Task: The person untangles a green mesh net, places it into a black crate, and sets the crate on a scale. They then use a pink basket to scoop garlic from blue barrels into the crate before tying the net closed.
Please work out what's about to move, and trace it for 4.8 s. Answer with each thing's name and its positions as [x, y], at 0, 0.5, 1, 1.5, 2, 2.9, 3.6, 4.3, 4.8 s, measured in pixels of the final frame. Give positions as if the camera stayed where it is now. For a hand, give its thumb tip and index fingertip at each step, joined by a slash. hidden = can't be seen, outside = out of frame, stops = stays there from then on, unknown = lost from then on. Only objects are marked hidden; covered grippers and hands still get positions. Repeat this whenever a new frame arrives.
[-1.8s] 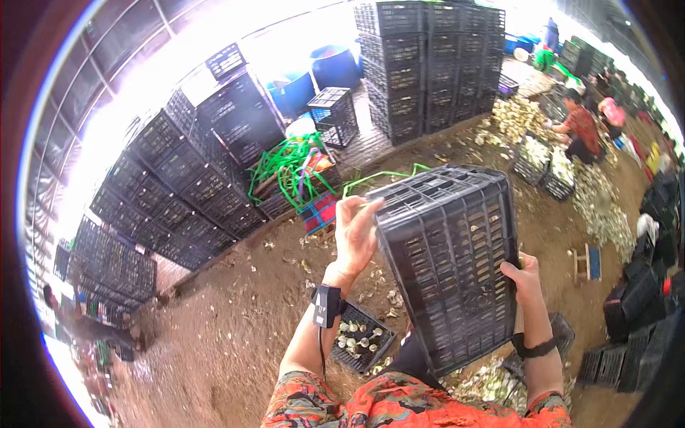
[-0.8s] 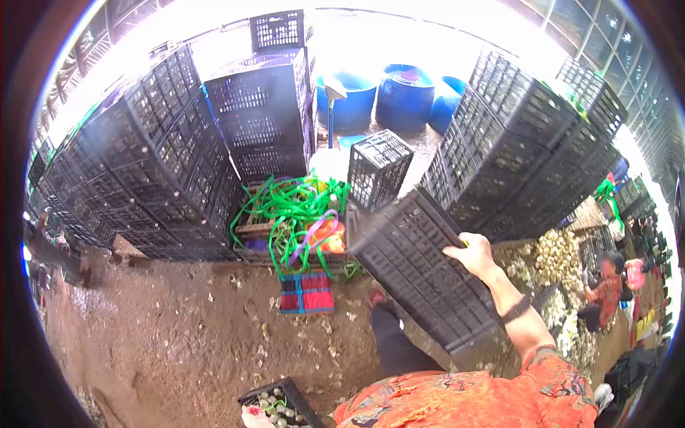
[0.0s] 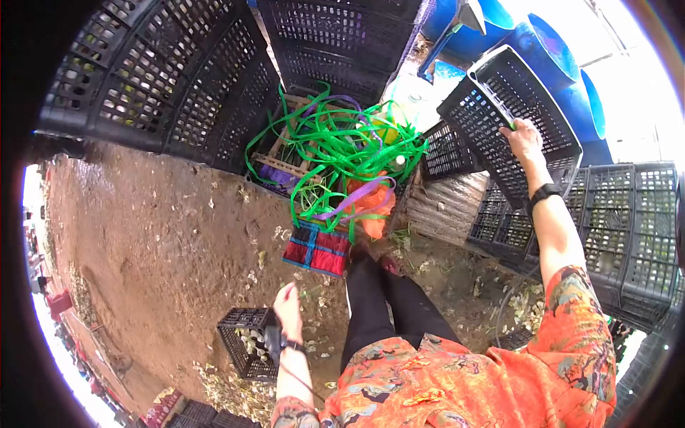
green mesh net: [351, 225] [360, 236] [389, 249] [442, 239] [639, 201] [611, 234] [633, 217] [440, 279] [364, 289]
purple mesh net: [359, 195] [359, 195] [359, 195] [359, 195] [359, 195] [359, 195] [359, 195] [359, 195] [411, 210]
left hand: [294, 289]/[291, 283] [361, 241]/[358, 245] [404, 286]/[394, 277] [396, 267]/[392, 270] [366, 193]/[348, 146] [575, 208]/[577, 197] [645, 251]/[655, 220] unknown
right hand: [504, 128]/[514, 127] [474, 209]/[474, 209] [405, 268]/[407, 275] [473, 269]/[468, 267] [658, 259]/[656, 261] [678, 230]/[680, 223] [666, 218]/[665, 215] unknown

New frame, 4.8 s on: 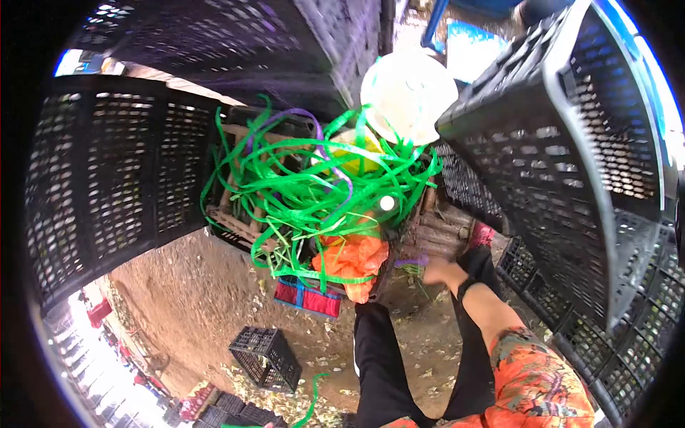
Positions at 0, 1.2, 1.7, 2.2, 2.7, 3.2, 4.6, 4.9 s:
purple mesh net: [411, 261] [379, 269] stops

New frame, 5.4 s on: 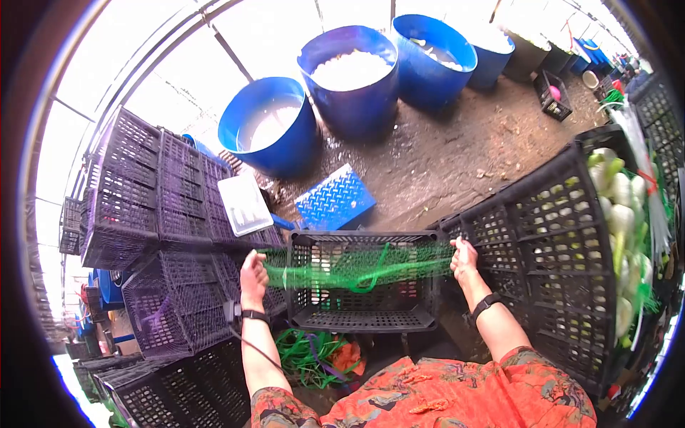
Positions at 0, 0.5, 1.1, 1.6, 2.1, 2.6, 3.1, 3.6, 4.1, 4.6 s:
black plastic crate: [364, 281] [364, 281] [364, 281] [364, 281] [364, 281] [364, 281] [361, 278] [350, 277] [348, 279] [357, 280]
green mesh net: [359, 270] [363, 257] [361, 283] [358, 290] [350, 310] [358, 301] [354, 297] [339, 287] [346, 286] [357, 288]
left hand: [255, 251]/[265, 261] [284, 247]/[280, 258] [270, 282]/[279, 291] [277, 324]/[286, 329] [278, 323]/[268, 316] [275, 311]/[280, 309] [287, 294]/[288, 292] [285, 284]/[282, 275] [281, 264]/[284, 265] [275, 262]/[282, 260]
right hand: [460, 235]/[453, 242] [445, 240]/[444, 252] [448, 300]/[447, 303] [416, 288]/[407, 288] [423, 313]/[422, 311] [440, 299]/[440, 314] [381, 261]/[381, 251] [302, 223]/[306, 220] [297, 218]/[304, 223] [379, 206]/[381, 202]

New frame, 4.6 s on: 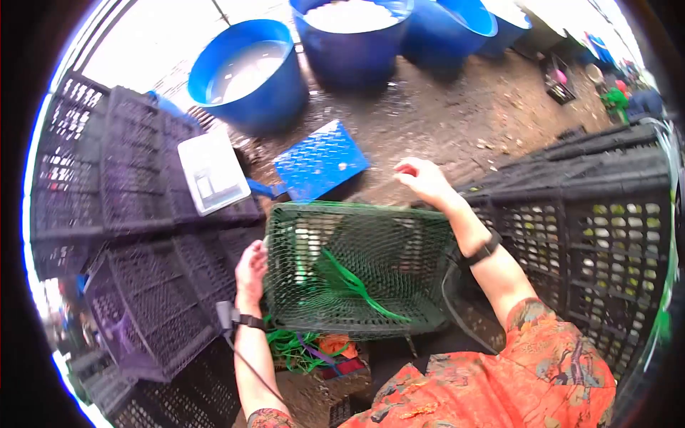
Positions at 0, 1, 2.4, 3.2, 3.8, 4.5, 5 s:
black plastic crate: [359, 270] [385, 264] [358, 268] [366, 268] [366, 262] [352, 254] [351, 255]
green mesh net: [359, 278] [389, 271] [365, 270] [369, 273] [357, 261] [355, 273] [352, 277]
left hand: [254, 248]/[262, 244] [290, 189]/[287, 196] [282, 178]/[281, 177] [285, 220]/[287, 233] [224, 307]/[267, 294] [277, 318]/[283, 313] [293, 328]/[298, 332]
right hand: [397, 179]/[398, 173] [468, 226]/[474, 233] [443, 275]/[450, 256] [446, 275]/[453, 257] [476, 255]/[467, 256] [441, 282]/[440, 265] [445, 279]/[446, 275]

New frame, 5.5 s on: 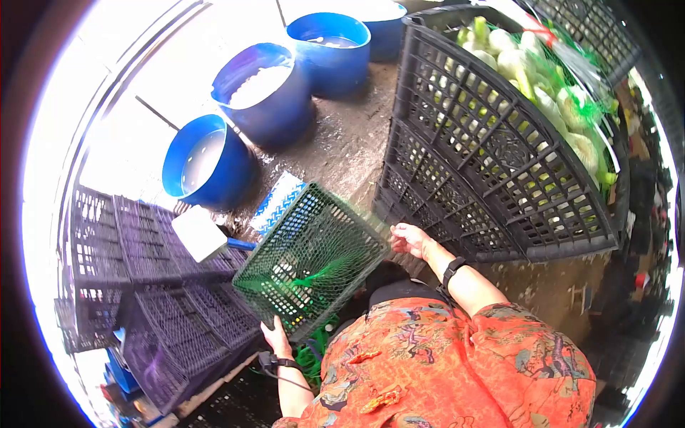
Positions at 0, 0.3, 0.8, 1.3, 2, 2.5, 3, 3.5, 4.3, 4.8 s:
black plastic crate: [310, 262] [312, 267] [309, 256] [248, 169] [235, 148] [211, 134] [230, 153] [248, 184] [260, 162] [262, 159]
green mesh net: [310, 273] [314, 273] [308, 268] [249, 178] [236, 134] [208, 119] [224, 145] [241, 177] [256, 155] [258, 153]
black plastic crate: hidden hidden hidden [342, 254] [342, 254] [342, 254] [342, 254] [327, 253] [175, 193] [175, 193]
left hand: [275, 319]/[265, 316] [275, 317]/[268, 312] [287, 331]/[276, 314] [254, 254]/[245, 252] [261, 237]/[251, 266] [264, 249]/[266, 274] [298, 192]/[317, 223] [311, 200]/[310, 229] [184, 214]/[167, 232] [183, 219]/[172, 231]
right hand: [393, 227]/[397, 232] [389, 228]/[392, 234] [399, 219]/[383, 227] [289, 192]/[290, 190] [256, 127]/[258, 133] [232, 109]/[231, 116] [243, 124]/[245, 131] [258, 159]/[261, 165] [275, 138]/[277, 144] [279, 138]/[281, 142]

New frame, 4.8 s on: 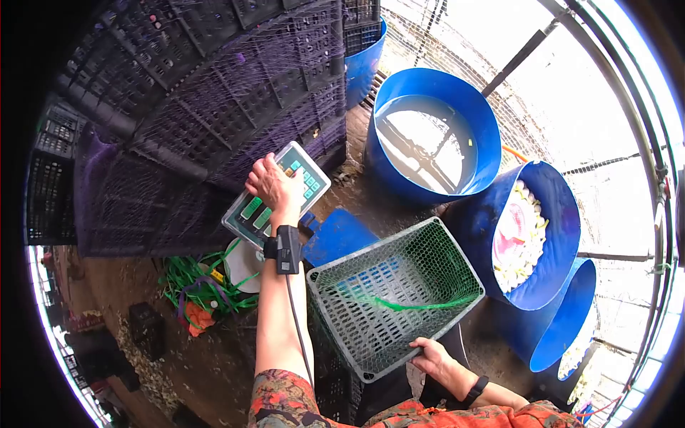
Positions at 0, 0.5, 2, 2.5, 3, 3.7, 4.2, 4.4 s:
black plastic crate: [394, 300] [398, 292] [350, 258] stops
green mesh net: [400, 304] [404, 298] [352, 268] stops
black plastic crate: [236, 335] [236, 335] [277, 336] [279, 337] [279, 337] [279, 337] hidden hidden
left hand: [296, 171]/[272, 154] [338, 255]/[299, 234] [289, 372]/[289, 383] [343, 361]/[326, 368] [384, 315]/[366, 310] [403, 326]/[386, 325] [389, 330]/[387, 334] [399, 323]/[398, 332]
right hand: [411, 343]/[408, 337] [410, 332]/[404, 325] [396, 299]/[408, 289] [461, 318]/[464, 314] [544, 305]/[540, 307] [533, 307]/[531, 308] [530, 308]/[527, 309] [529, 290]/[526, 293]

